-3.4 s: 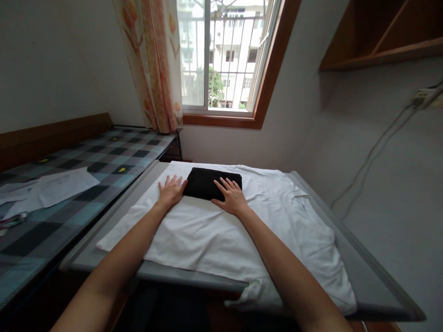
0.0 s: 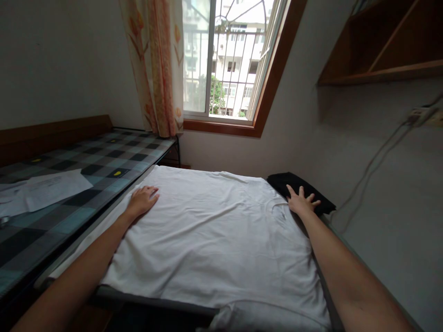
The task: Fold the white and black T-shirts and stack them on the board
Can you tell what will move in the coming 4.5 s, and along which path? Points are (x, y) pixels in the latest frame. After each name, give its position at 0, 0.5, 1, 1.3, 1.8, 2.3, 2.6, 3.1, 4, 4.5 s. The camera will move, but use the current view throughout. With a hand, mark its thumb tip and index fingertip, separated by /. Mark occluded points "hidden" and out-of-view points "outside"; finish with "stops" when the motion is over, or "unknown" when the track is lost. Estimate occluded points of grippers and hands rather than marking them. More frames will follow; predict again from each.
white T-shirt: (206, 235) (206, 235) (208, 235) (205, 222) (208, 208) (207, 208) (208, 209) (208, 203) stops
left hand: (157, 195)/(157, 190) (158, 195)/(158, 190) (178, 210)/(175, 194) (179, 203)/(175, 189) (182, 191)/(179, 180) (180, 195)/(180, 193) (183, 202)/(179, 193) (183, 198)/(181, 191) (179, 202)/(179, 192) (179, 201)/(179, 192)
right hand: (287, 194)/(289, 186) (272, 196)/(274, 186) (248, 217)/(251, 205) unknown

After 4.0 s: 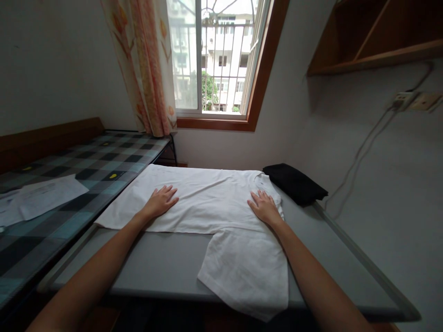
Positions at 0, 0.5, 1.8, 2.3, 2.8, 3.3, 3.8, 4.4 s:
left hand: (177, 199)/(176, 190) (177, 198)/(176, 190) (203, 218)/(208, 214) (218, 257)/(229, 252) (219, 208)/(226, 195) (226, 194)/(220, 202) (215, 202)/(213, 191) unknown
right hand: (249, 201)/(251, 193) (250, 201)/(251, 193) (263, 192)/(259, 190) (261, 195)/(255, 195) (260, 196)/(258, 196) (252, 217)/(250, 213) (256, 203)/(255, 197) (256, 199)/(250, 198)

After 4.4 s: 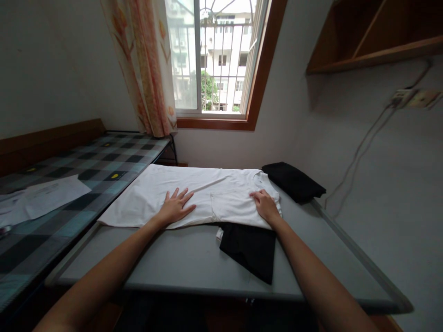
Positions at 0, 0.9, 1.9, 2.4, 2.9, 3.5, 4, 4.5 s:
black T-shirt with white logo: (248, 246) (247, 236) (250, 251) stops
right hand: (255, 197)/(249, 196) (249, 193)/(251, 186) (254, 202)/(254, 194) (271, 232)/(273, 228) (282, 232)/(277, 231) (281, 223)/(275, 223) (284, 222)/(280, 224) (282, 203)/(279, 206)

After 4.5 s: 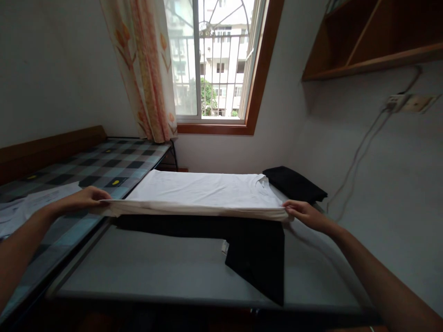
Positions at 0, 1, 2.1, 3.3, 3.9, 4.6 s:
black T-shirt with white logo: (225, 230) (225, 230) (211, 256) (208, 253) stops
left hand: (111, 205)/(111, 206) (159, 176)/(159, 173) (143, 214)/(145, 200) (113, 208)/(110, 208) (125, 197)/(122, 195) (178, 199)/(179, 191)
right hand: (285, 209)/(282, 211) (262, 184)/(263, 183) (256, 218)/(257, 206) (257, 218)/(257, 206) (279, 214)/(278, 210) (256, 205)/(256, 197)

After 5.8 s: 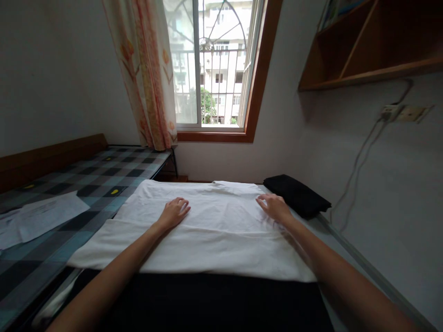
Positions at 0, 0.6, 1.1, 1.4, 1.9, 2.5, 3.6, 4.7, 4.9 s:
left hand: (188, 208)/(188, 205) (189, 208)/(190, 203) (189, 208)/(190, 203) (189, 208)/(189, 203) (189, 208)/(189, 203) (210, 187)/(206, 186) (219, 189)/(220, 185) (220, 217)/(223, 205) (216, 211)/(217, 201)
right hand: (257, 200)/(258, 201) (245, 181)/(247, 185) (245, 174)/(245, 173) (251, 192)/(248, 192) (244, 201)/(243, 197) (259, 197)/(265, 195) (258, 195)/(255, 190) (240, 201)/(240, 192) (240, 203)/(239, 195)

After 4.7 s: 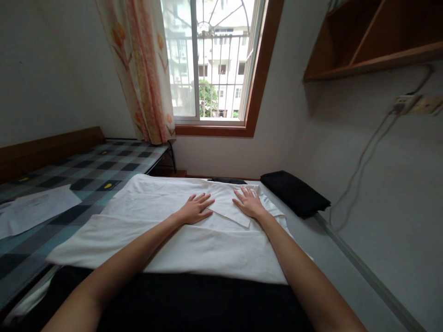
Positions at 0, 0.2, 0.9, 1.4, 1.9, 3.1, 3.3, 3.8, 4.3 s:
white T-shirt: (190, 229) (191, 228) (200, 220) (200, 220) (200, 220) (198, 223) (198, 223) (196, 221) (193, 219)
left hand: (212, 213)/(216, 202) (207, 207)/(210, 196) (202, 200)/(202, 190) (190, 194)/(188, 187) (185, 190)/(186, 187) unknown

